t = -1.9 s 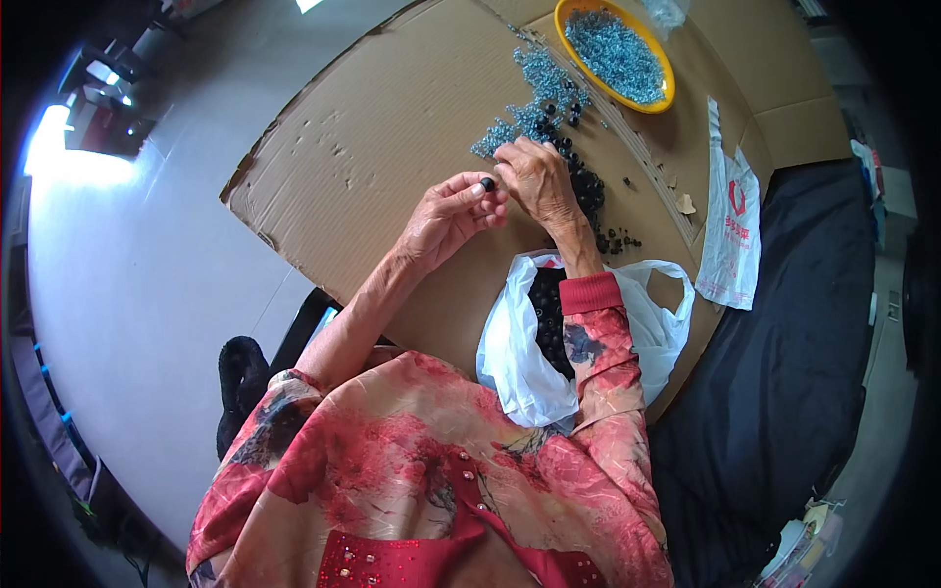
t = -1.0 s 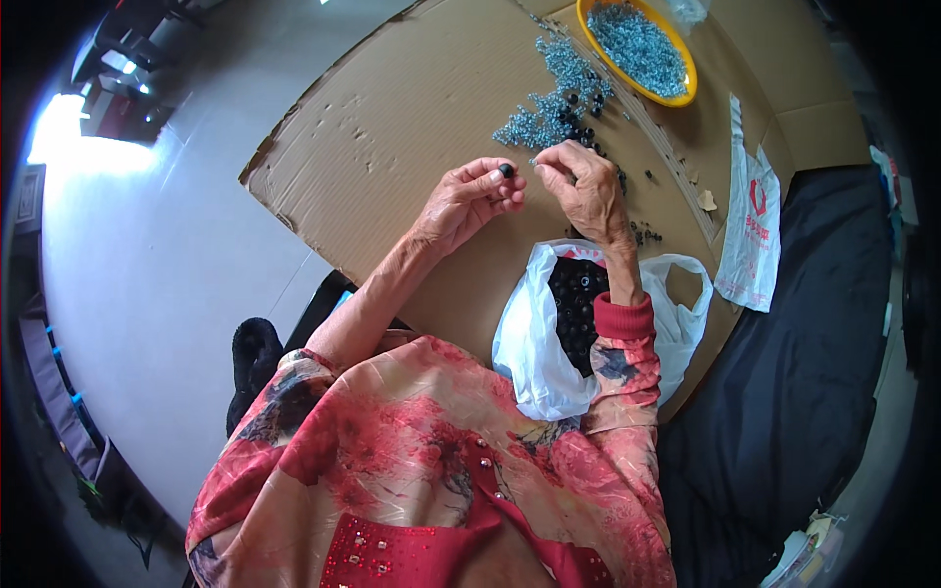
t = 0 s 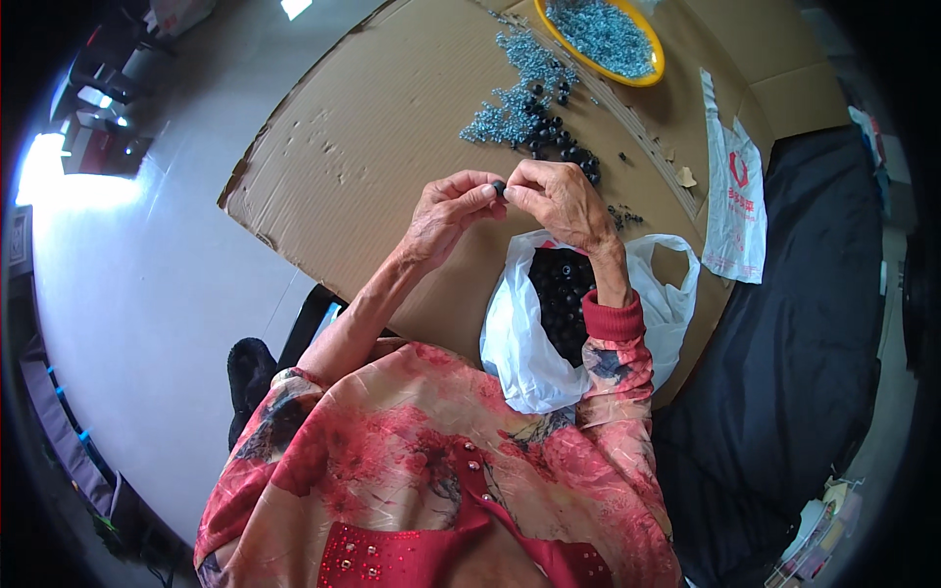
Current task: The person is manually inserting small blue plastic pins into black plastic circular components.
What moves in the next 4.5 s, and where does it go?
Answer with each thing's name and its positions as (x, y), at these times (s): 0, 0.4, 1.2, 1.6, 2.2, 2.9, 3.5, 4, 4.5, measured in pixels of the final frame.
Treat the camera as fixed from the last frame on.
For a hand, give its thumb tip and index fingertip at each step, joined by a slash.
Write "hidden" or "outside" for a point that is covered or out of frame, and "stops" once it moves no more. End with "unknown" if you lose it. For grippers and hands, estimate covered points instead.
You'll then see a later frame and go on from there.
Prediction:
black round plastic cap: (498, 188) (534, 232) (499, 144) (613, 138) (668, 180) (676, 196) (682, 194) stops
small black plastic insert: hidden hidden hidden (656, 154) (695, 189) (697, 191) (699, 193) (699, 187) (700, 185)
left hand: (487, 187)/(499, 185) (517, 224)/(535, 228) (480, 141)/(507, 140) (595, 127)/(623, 135) (652, 171)/(669, 174) (662, 180)/(674, 187) (665, 179)/(682, 189) stops
right hand: (514, 189)/(518, 192) (531, 239)/(536, 221) (521, 171)/(523, 171) (658, 164)/(663, 150) (699, 199)/(708, 186) (701, 206)/(703, 193) (703, 203)/(708, 187) (707, 195)/(707, 183) (705, 195)/(711, 183)

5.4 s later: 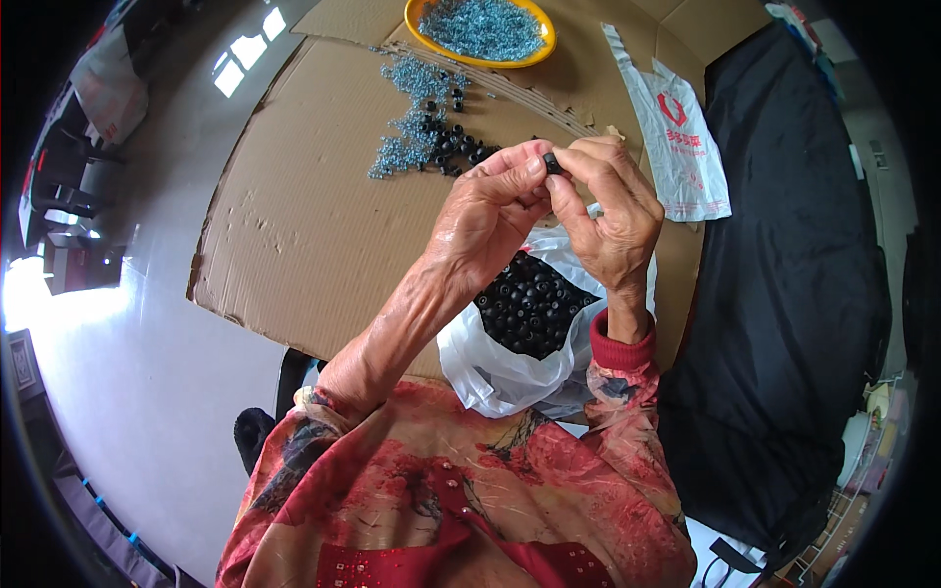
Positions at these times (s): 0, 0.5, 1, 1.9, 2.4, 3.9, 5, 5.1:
black round plastic cap: (551, 163) (541, 256) hidden hidden hidden hidden hidden hidden
black round plastic cap: hidden hidden hidden (451, 171) (470, 179) (415, 221) (404, 192) (409, 189)
left hand: (529, 156)/(547, 149) (529, 258)/(534, 252) (542, 305)/(548, 288) (432, 184)/(440, 179) (462, 183)/(471, 169) (407, 223)/(415, 221) (394, 198)/(410, 191) (394, 195)/(418, 183)
right hand: (558, 177)/(563, 156) (547, 275)/(552, 248) (512, 179)/(511, 173) (454, 169)/(453, 155) (486, 189)/(475, 163) (427, 169)/(414, 163) (481, 216)/(479, 213) (486, 213)/(484, 210)

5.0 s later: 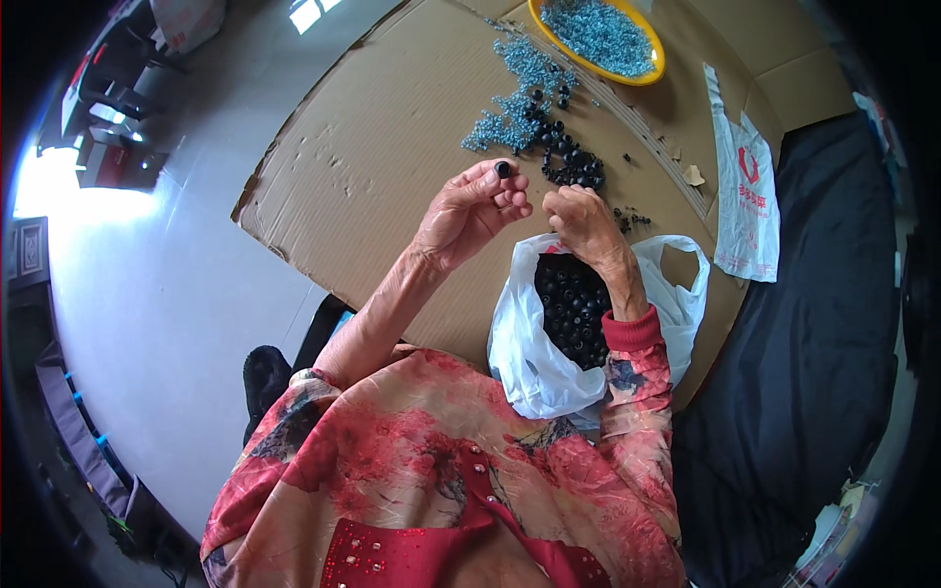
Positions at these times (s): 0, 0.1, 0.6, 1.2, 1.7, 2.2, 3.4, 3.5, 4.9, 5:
black round plastic cap: (503, 169) (509, 167) (528, 174) (606, 189) (615, 191) (615, 190) (540, 190) (540, 185) (641, 191) (642, 194)
small black plastic insert: (626, 157) (626, 157) (626, 157) (626, 157) (626, 157) (626, 157) (623, 157) (624, 158) (669, 194) (668, 196)
left hand: (491, 172)/(509, 170) (493, 169)/(519, 164) (511, 173)/(536, 173) (587, 185)/(609, 192) (602, 189)/(615, 196) (597, 185)/(616, 194) (528, 187)/(540, 191) (528, 182)/(541, 184) (622, 188)/(648, 180) (627, 193)/(653, 185)
right hand: (558, 213)/(558, 210) (563, 212)/(563, 208) (558, 204)/(565, 212) (628, 194)/(635, 186) (629, 193)/(638, 186) (630, 207)/(645, 189) (626, 162)/(627, 156) (618, 155)/(624, 156) (677, 199)/(662, 177) (673, 198)/(664, 182)

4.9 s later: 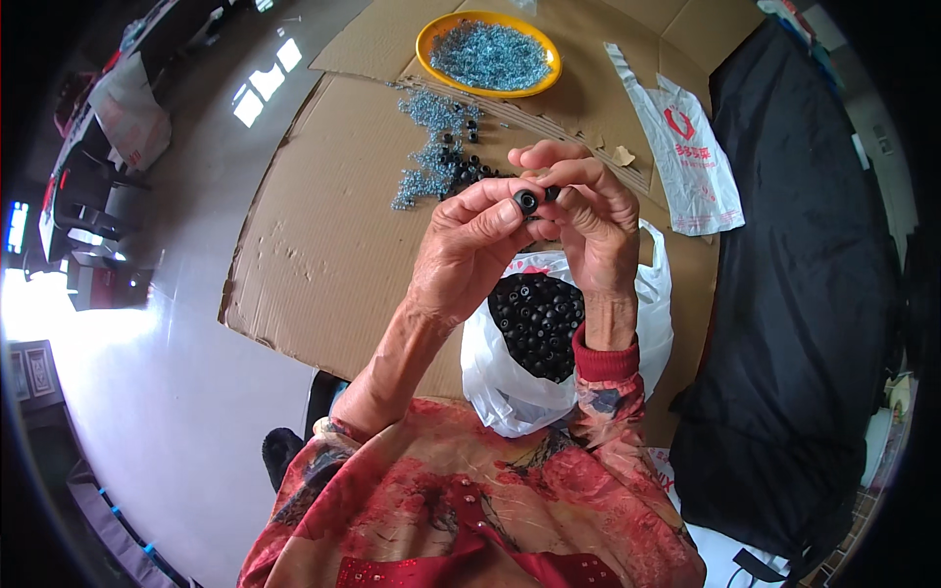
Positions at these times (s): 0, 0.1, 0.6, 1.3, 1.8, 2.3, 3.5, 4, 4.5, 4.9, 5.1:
black round plastic cap: (525, 201) (528, 203) (541, 197) (557, 201) (562, 202) (574, 189) (569, 179) (581, 194) (573, 187) stops
small black plastic insert: (551, 193) (552, 195) (570, 189) (574, 194) (576, 197) (585, 180) (577, 168) (591, 181) (583, 177) stops
left hand: (504, 205)/(530, 188) (512, 208)/(538, 190) (527, 198)/(550, 187) (537, 202)/(558, 189) (538, 195)/(566, 194) (547, 181)/(580, 186) (542, 176)/(563, 171) (555, 187)/(580, 183) (552, 187)/(567, 178) stops
right hand: (562, 194)/(543, 180) (561, 194)/(547, 183) (575, 199)/(578, 182) (575, 198)/(577, 182) (581, 201)/(577, 183) (591, 182)/(585, 171) (573, 193)/(591, 161) (604, 182)/(601, 173) (591, 179)/(593, 172) (576, 201)/(594, 170) (576, 197)/(597, 173)

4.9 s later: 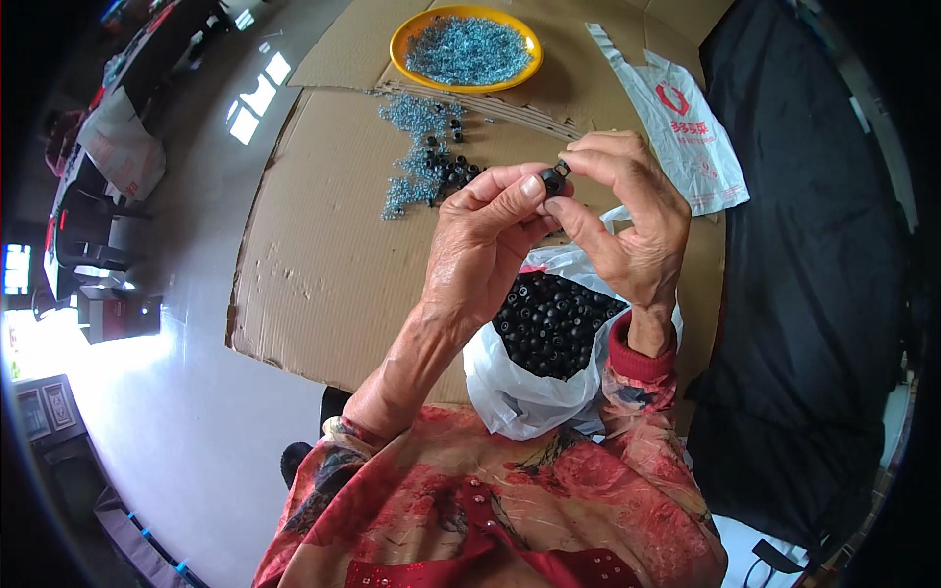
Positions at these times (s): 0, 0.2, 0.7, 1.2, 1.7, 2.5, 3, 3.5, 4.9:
black round plastic cap: (551, 181) (552, 183) (545, 188) (527, 222) (496, 220) hidden hidden hidden hidden
left hand: (523, 183)/(544, 173) (526, 183)/(545, 171) (523, 186)/(538, 177) (516, 222)/(530, 215) (478, 221)/(500, 217) (579, 340)/(584, 323) (580, 347)/(585, 329) (545, 298)/(548, 281) (483, 219)/(502, 213)
right hand: (560, 198)/(574, 165) (560, 195)/(577, 167) (552, 197)/(558, 178) (537, 226)/(533, 210) (521, 230)/(515, 201) (513, 180)/(510, 169) (480, 161)/(476, 160) (487, 166)/(488, 165) (506, 245)/(502, 212)

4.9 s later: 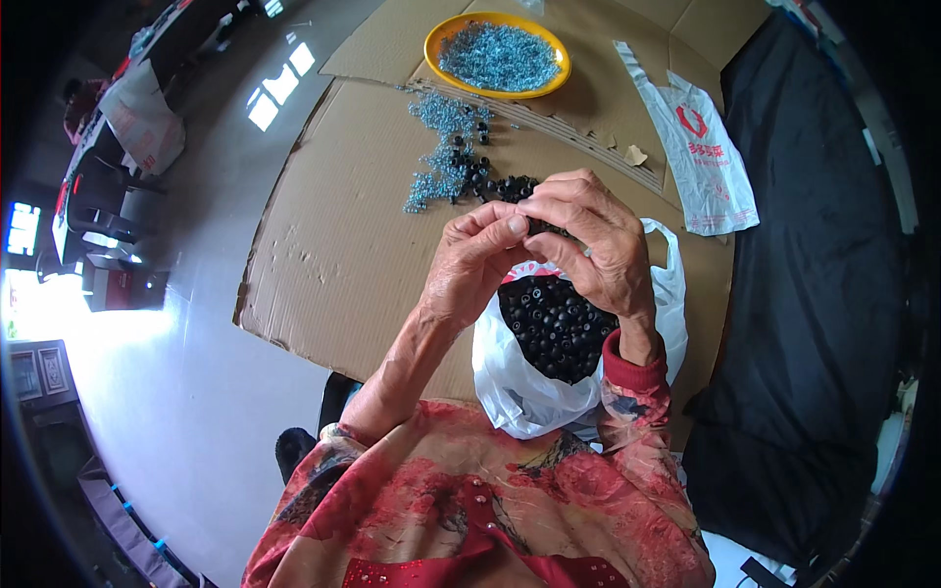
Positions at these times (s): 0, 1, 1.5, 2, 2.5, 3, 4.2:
black round plastic cap: (529, 222) (470, 217) (512, 253) (513, 251) (508, 251) (496, 251) (466, 198)
left hand: (511, 217)/(529, 213) (471, 225)/(465, 214) (511, 264)/(509, 252) (511, 262)/(506, 247) (506, 260)/(503, 249) (494, 260)/(492, 249) (452, 206)/(470, 197)
right hand: (530, 243)/(531, 210) (506, 197)/(500, 188) (517, 176)/(512, 174) (514, 184)/(509, 181) (522, 191)/(513, 188) (509, 167)/(507, 164) (515, 193)/(515, 183)

